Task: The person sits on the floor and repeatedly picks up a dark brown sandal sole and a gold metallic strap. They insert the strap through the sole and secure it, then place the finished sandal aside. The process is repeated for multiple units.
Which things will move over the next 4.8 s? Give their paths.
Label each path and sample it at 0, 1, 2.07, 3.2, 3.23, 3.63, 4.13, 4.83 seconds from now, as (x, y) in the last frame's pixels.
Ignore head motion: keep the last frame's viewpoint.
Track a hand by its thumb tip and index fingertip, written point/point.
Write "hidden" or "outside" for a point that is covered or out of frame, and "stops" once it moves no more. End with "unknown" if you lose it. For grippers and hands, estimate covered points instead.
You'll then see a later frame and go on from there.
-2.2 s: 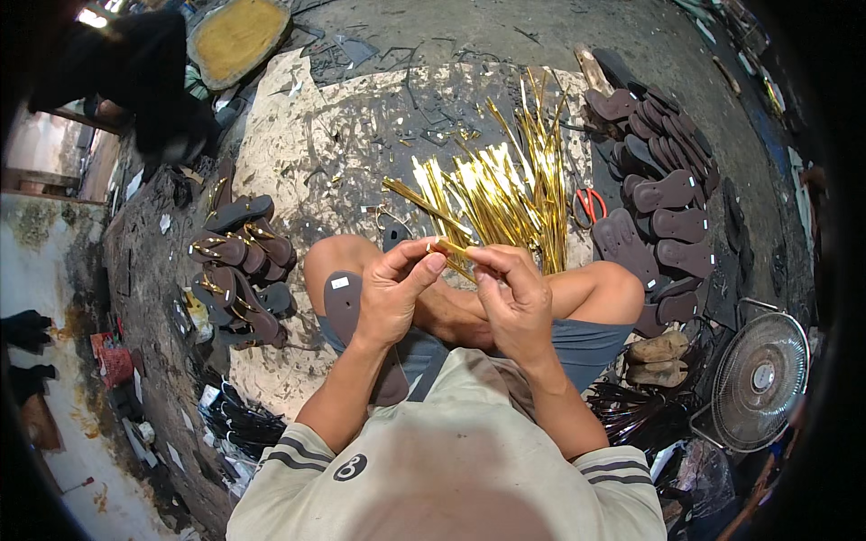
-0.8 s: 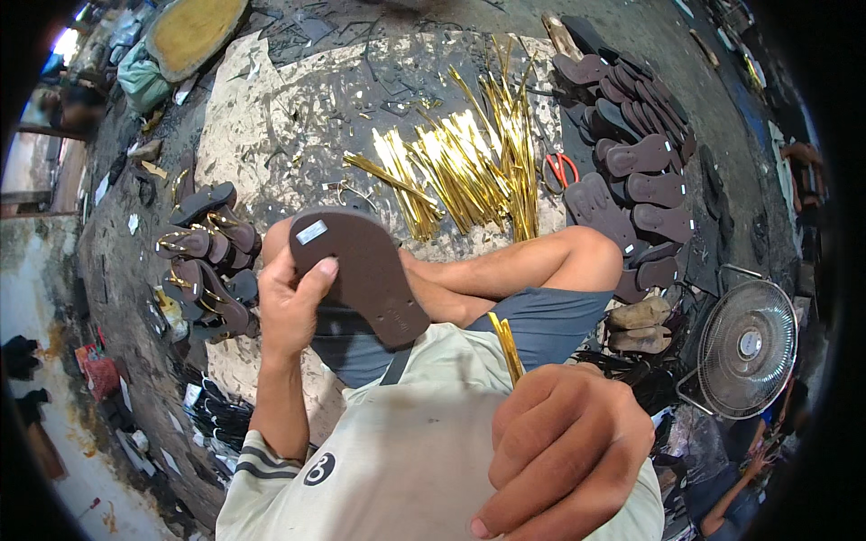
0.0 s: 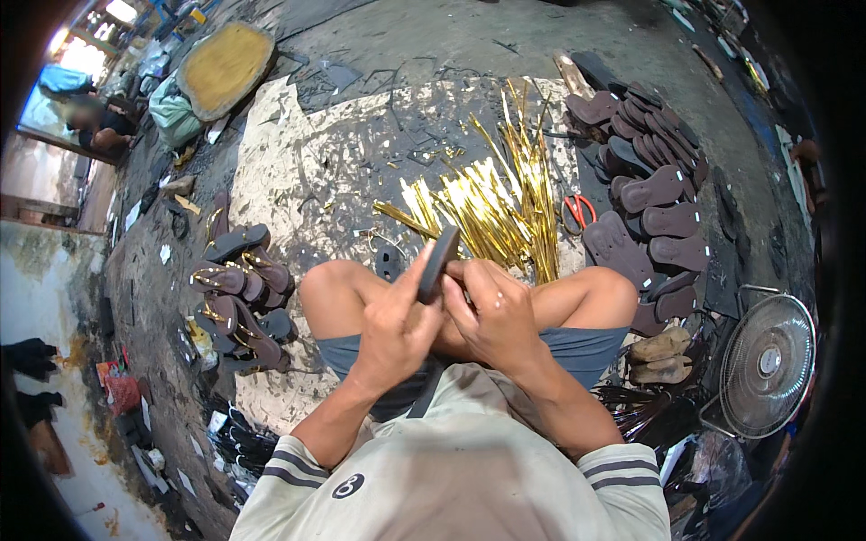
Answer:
dark brown sandal sole: (437, 266) (492, 242) (416, 271) (442, 270) (440, 272) (441, 254) (428, 278) (223, 250)
gold metallic strap: hidden (456, 239) (439, 322) (448, 282) (447, 283) (450, 277) (453, 271) (203, 226)
left hand: (428, 297)/(429, 242) (426, 267)/(419, 236) (423, 267)/(419, 254) (445, 290)/(443, 250) (444, 291)/(441, 251) (437, 284)/(426, 247) (395, 291)/(396, 267) (216, 286)/(214, 277)
right hand: (445, 285)/(456, 277) (494, 254)/(481, 262) (467, 256)/(470, 246) (454, 289)/(463, 279) (453, 291)/(462, 281) (443, 283)/(450, 268) (487, 264)/(480, 250) (571, 215)/(576, 198)

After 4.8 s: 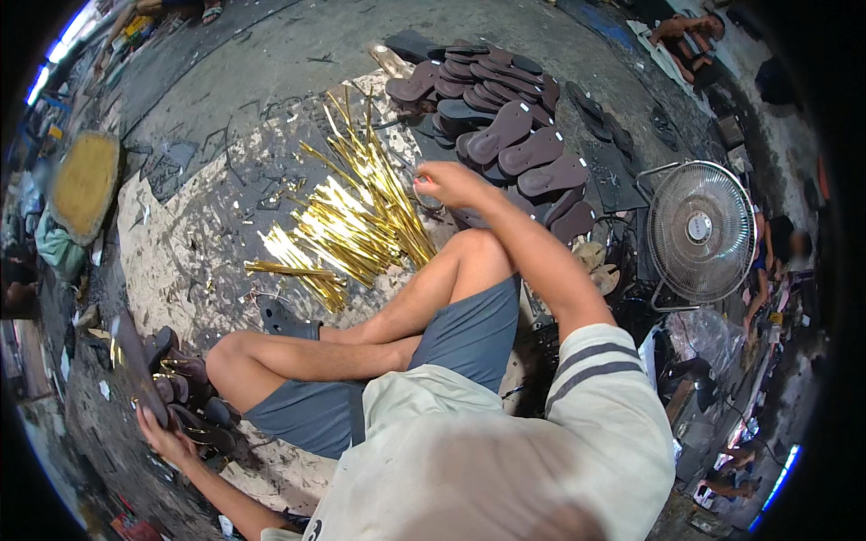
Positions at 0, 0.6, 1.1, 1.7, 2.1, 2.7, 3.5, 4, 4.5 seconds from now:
dark brown sandal sole: (139, 369) (179, 453) stops
dark brown sandal sole: (472, 215) (305, 225) (301, 416) (294, 408) stops
gold metallic strap: hidden hidden hidden (289, 302) (290, 321) (307, 307) (302, 308) (299, 323) (282, 320)
left hand: (150, 404)/(146, 397) (237, 321)/(221, 304) (266, 392)/(258, 383) (262, 299)/(263, 282) (284, 327)/(284, 312) (316, 336)/(313, 328) (292, 320)/(289, 302) (287, 331)/(273, 307) (291, 331)/(277, 308)
right hand: (421, 196)/(421, 178) (345, 186)/(343, 188) (362, 232)/(366, 226) (312, 317)/(310, 303) (302, 325)/(301, 320) (322, 286)/(320, 278) (313, 305)/(309, 298) (320, 302)/(305, 283) (313, 328)/(289, 318)

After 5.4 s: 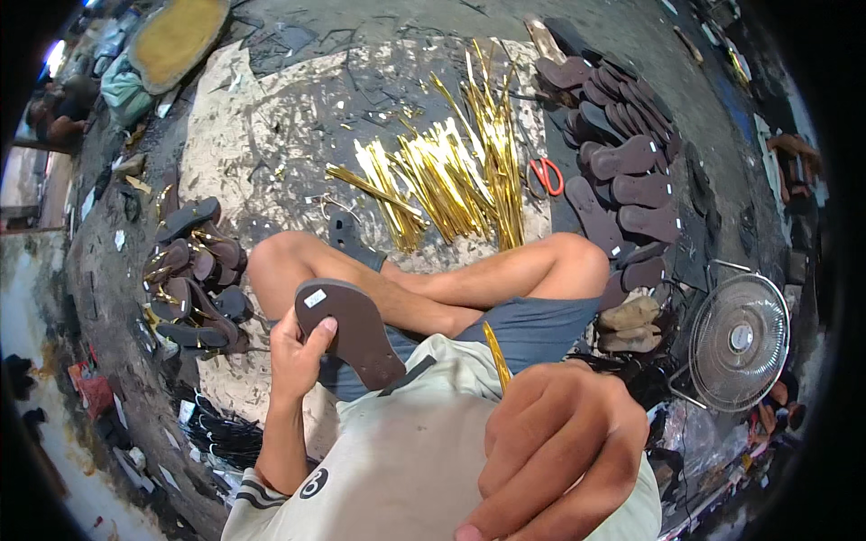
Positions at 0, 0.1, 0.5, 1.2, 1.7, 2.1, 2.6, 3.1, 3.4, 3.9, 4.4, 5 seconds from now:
dark brown sandal sole: (350, 331) (345, 328) (373, 232) (384, 218) (385, 218) (383, 225) (392, 209) (396, 206) (400, 207) (404, 216) (426, 203) (430, 216)
gold metallic strap: (497, 354) (488, 357) (384, 243) (400, 221) (392, 225) hidden hidden hidden hidden (390, 207) (465, 182) (391, 296)
left hand: (332, 325)/(323, 292) (327, 312)/(322, 285) (366, 254)/(366, 227) (385, 251)/(375, 195) (384, 234)/(378, 201) (377, 238)/(374, 210) (389, 244)/(380, 184) (391, 243)/(385, 181) (393, 235)/(387, 178) (382, 221)/(383, 185) (351, 213)/(352, 194) (368, 207)/(381, 180)
right hand: (515, 538)/(512, 536) (498, 534)/(495, 531) (400, 258)/(407, 246) (400, 239)/(409, 229) (400, 230)/(406, 221) (396, 246)/(409, 235) (398, 228)/(407, 219) (403, 222)/(413, 214) (406, 224)/(413, 213) (415, 229)/(422, 213) (448, 210)/(422, 212) (437, 245)/(425, 240)

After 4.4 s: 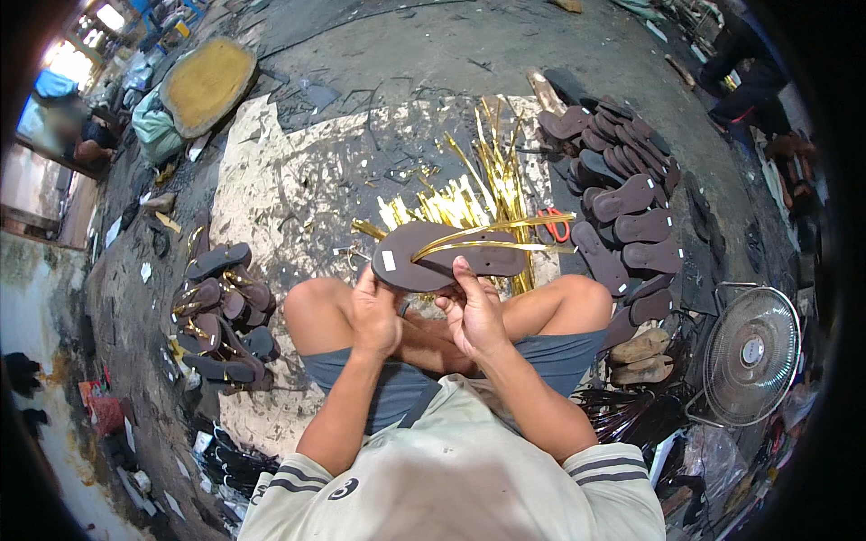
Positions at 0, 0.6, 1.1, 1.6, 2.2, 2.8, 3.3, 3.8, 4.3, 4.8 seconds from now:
dark brown sandal sole: (448, 257) (450, 268) (404, 273) (407, 272) (430, 274) (420, 254) (407, 276) (405, 278) hidden hidden
gold metallic strap: (480, 238) (417, 338) (446, 316) (415, 319) (446, 308) (430, 269) (434, 270) (429, 257) hidden hidden
dark brown sandal sole: (651, 307) (651, 307) (651, 307) (651, 307) (651, 307) (651, 307) (651, 307) (651, 307) (654, 309) (641, 278)
left hand: (383, 266)/(383, 249) (400, 260)/(409, 238) (405, 261)/(406, 238) (424, 280)/(420, 265) (433, 298)/(424, 249) (419, 284)/(412, 248) (376, 280)/(375, 257) (358, 283)/(356, 254) (188, 333)/(181, 336) (247, 256)/(241, 236)
right hand: (466, 263)/(444, 265) (457, 293)/(447, 290) (478, 246)/(488, 237) (438, 276)/(448, 269) (435, 278)/(441, 276) (428, 281)/(439, 271) (467, 266)/(460, 256) (472, 249)/(472, 229) (627, 288)/(648, 297) (629, 278)/(640, 281)

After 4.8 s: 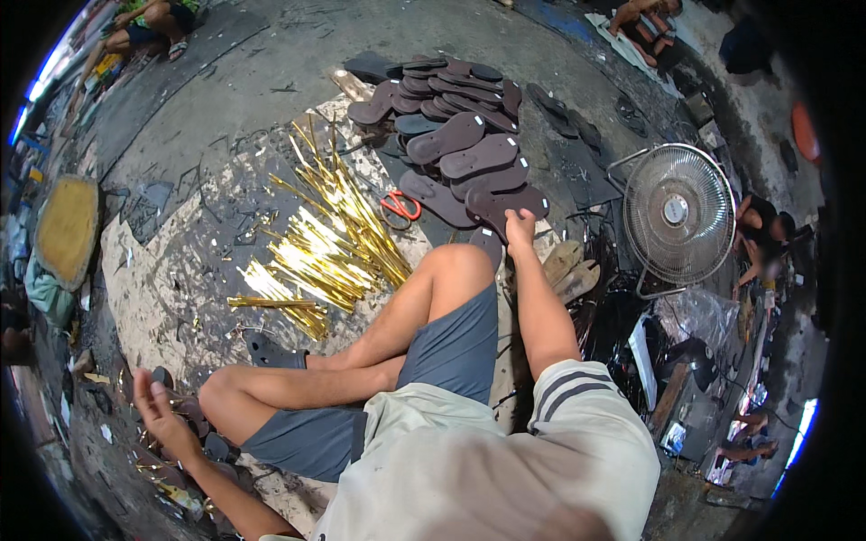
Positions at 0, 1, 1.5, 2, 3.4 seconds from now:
dark brown sandal sole: (507, 206) (280, 444) (281, 443) (277, 452) (277, 452)
gold metallic strap: hidden hidden hidden (281, 334) (250, 347)
left hand: (151, 395)/(138, 380) (251, 430)/(219, 413) (250, 433)/(227, 417) (248, 326)/(247, 312) (252, 360)/(245, 344)
right hand: (496, 212)/(510, 208) (331, 265)/(333, 257) (328, 269)/(333, 264) (291, 336)/(286, 340) (275, 350)/(253, 341)

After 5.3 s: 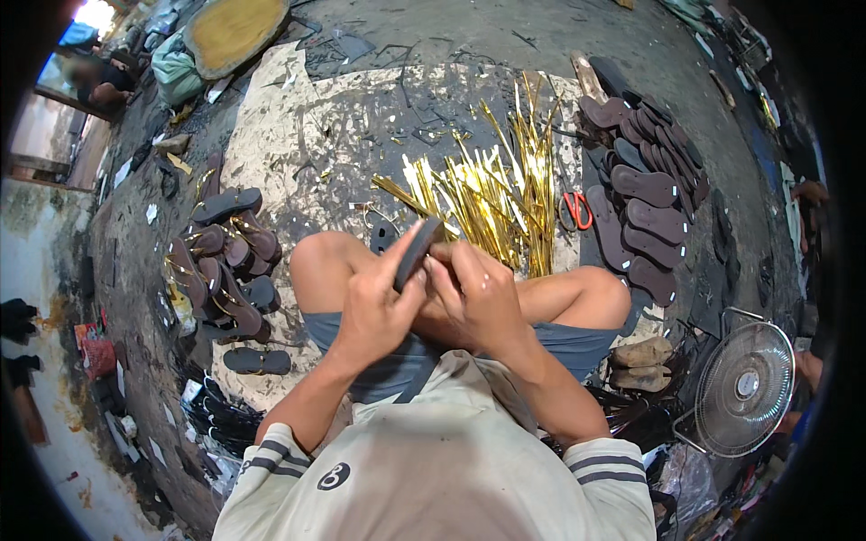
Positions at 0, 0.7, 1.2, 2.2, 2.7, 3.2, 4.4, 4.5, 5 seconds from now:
dark brown sandal sole: (418, 253) (408, 227) (461, 209) (361, 219) (417, 246) (421, 240) (430, 239) (430, 237) (439, 233)
gold metallic strap: hidden (420, 211) (499, 205) (381, 244) (423, 296) (409, 282) (440, 253) (438, 253) hidden
left hand: (418, 282)/(414, 230) (374, 229)/(374, 217) (446, 274)/(451, 244) (342, 197)/(351, 180) (425, 246)/(425, 230) (434, 259)/(427, 235) (428, 258)/(424, 227) stops
right hand: (431, 269)/(443, 262) (445, 287)/(445, 269) (469, 244)/(465, 241) (462, 280)/(476, 253) (452, 239)/(457, 221) (444, 247)/(454, 237) (445, 259)/(457, 255) (444, 259)/(455, 256) (436, 259)/(446, 254)

